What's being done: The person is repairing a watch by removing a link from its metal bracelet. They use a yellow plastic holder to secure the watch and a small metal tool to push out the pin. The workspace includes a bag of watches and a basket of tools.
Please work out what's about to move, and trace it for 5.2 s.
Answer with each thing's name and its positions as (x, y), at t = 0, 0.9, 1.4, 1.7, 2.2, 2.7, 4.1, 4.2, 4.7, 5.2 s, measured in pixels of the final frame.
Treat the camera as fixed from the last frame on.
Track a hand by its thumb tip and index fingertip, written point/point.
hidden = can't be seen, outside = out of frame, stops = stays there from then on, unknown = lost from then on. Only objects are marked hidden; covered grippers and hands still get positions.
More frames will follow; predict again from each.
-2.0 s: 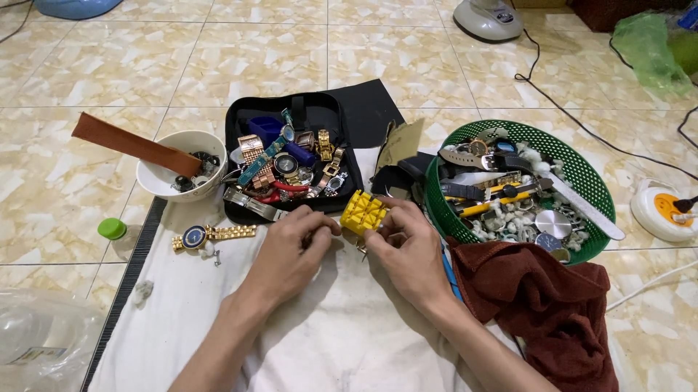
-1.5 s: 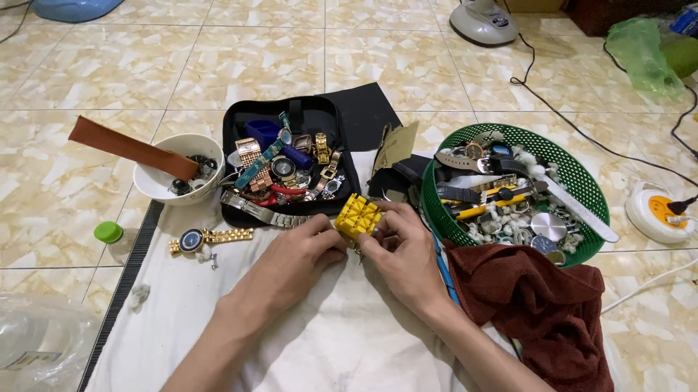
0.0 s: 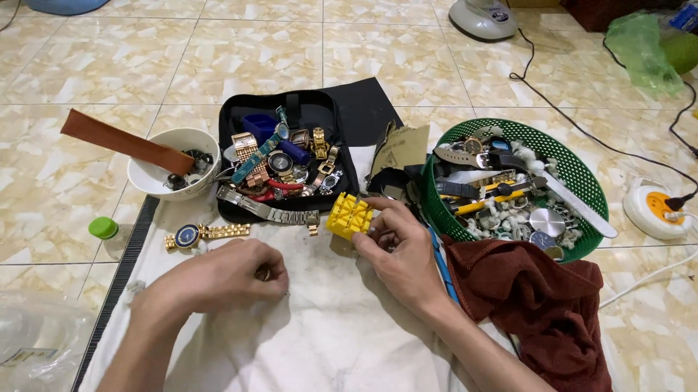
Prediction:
yellow plastic bracelet holder: (349, 217) (315, 254) stops
small watchmaker's hammer: hidden (356, 229) (343, 219) (343, 219) (343, 219) (343, 219) (343, 219) (343, 219) (343, 219) hidden
short gold bracelet section: hidden (324, 211) (325, 222) (325, 232) (320, 241) (318, 249) stops
left hand: (286, 294)/(275, 298) (321, 220)/(324, 200) (322, 231)/(320, 212) (327, 241)/(322, 229) (312, 251)/(315, 240) (307, 258)/(309, 252) (301, 256)/(299, 256) (301, 256)/(299, 255) (300, 253)/(299, 252) (304, 253)/(306, 246)
right hand: (358, 236)/(368, 241) (359, 237)/(364, 247) (350, 223)/(339, 218) (342, 231)/(334, 223) (332, 242)/(333, 237) (329, 250)/(329, 247) (325, 247)/(321, 241) (324, 248)/(322, 241) (325, 248)/(323, 240) (330, 233)/(323, 223)

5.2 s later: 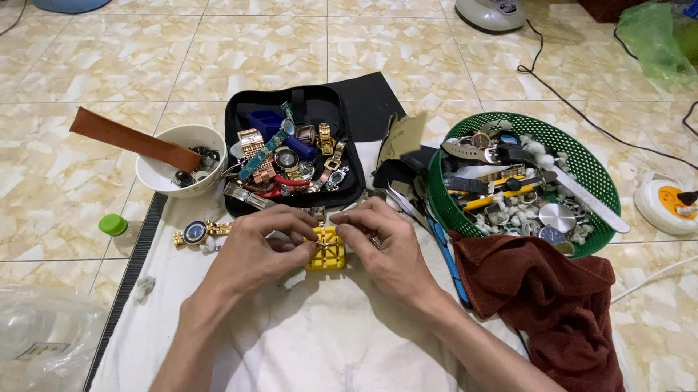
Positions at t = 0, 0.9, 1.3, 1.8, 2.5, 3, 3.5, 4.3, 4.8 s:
left hand: (312, 248)/(315, 242) (312, 251)/(312, 245) (310, 249)/(312, 245) (307, 251)/(309, 248) (314, 244)/(316, 238) (311, 231)/(313, 229) (311, 232)/(312, 229) (314, 234)/(319, 226) (319, 234)/(324, 226)
right hand: (339, 228)/(332, 218) (325, 238)/(320, 225) (328, 235)/(322, 220) (321, 236)/(321, 226) (335, 225)/(327, 215) (332, 229)/(323, 218) (330, 228)/(325, 217) (319, 244)/(327, 229) (331, 237)/(324, 227)

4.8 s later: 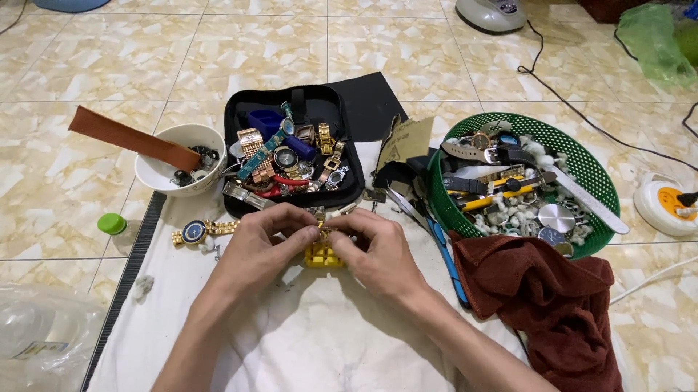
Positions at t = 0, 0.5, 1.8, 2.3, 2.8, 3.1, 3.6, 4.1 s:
right hand: (330, 236)/(323, 227) (336, 231)/(330, 213) (334, 239)/(331, 216) (336, 241)/(329, 227) (330, 241)/(328, 221) (328, 244)/(324, 223) (333, 233)/(327, 223) (336, 238)/(336, 212)

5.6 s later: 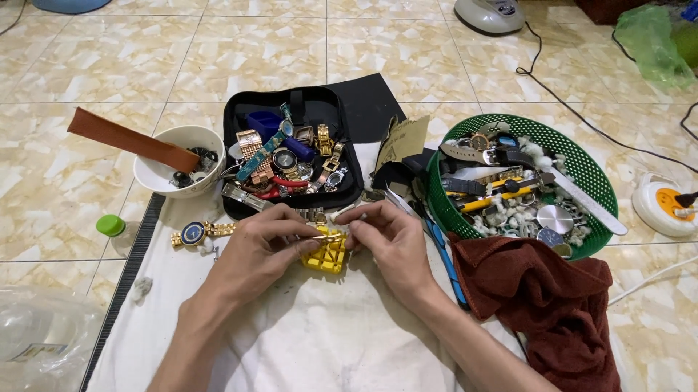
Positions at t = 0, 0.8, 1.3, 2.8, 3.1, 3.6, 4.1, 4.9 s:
right hand: (352, 226)/(344, 217) (341, 227)/(332, 214) (326, 233)/(319, 218) (327, 234)/(318, 222) (330, 224)/(323, 221) (319, 227)/(315, 217) (323, 230)/(320, 223) (320, 242)/(311, 220)

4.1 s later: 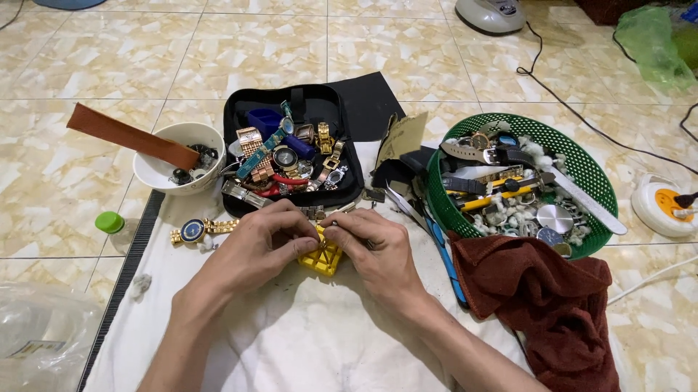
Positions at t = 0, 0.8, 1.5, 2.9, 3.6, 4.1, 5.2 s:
small watchmaker's hammer: (345, 209) (345, 209) (345, 209) (365, 238) stops
thin metal pin punch: hidden (309, 226) (325, 230) (317, 228) stops
left hand: (317, 242)/(317, 244) (321, 242)/(328, 228) stops
right hand: (324, 228)/(320, 221) (320, 239)/(311, 218) (342, 240)/(337, 223) (372, 246)/(376, 241) stops

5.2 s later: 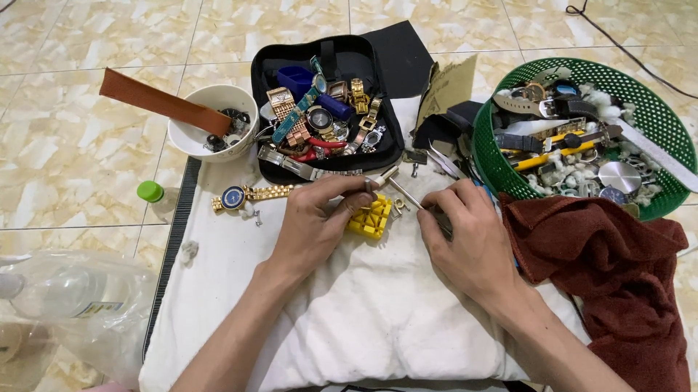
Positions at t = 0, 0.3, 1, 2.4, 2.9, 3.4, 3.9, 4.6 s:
small watchmaker's hammer: (413, 200) (414, 201) (432, 186) (427, 191) (440, 175) (444, 173) (438, 186) (436, 191)
right hand: (422, 211)/(426, 203) (423, 210)/(425, 204) (446, 193)/(438, 189) (450, 207)/(440, 182) (463, 198)/(454, 173) (466, 196)/(458, 174) (460, 204)/(452, 179) (454, 208)/(446, 187)

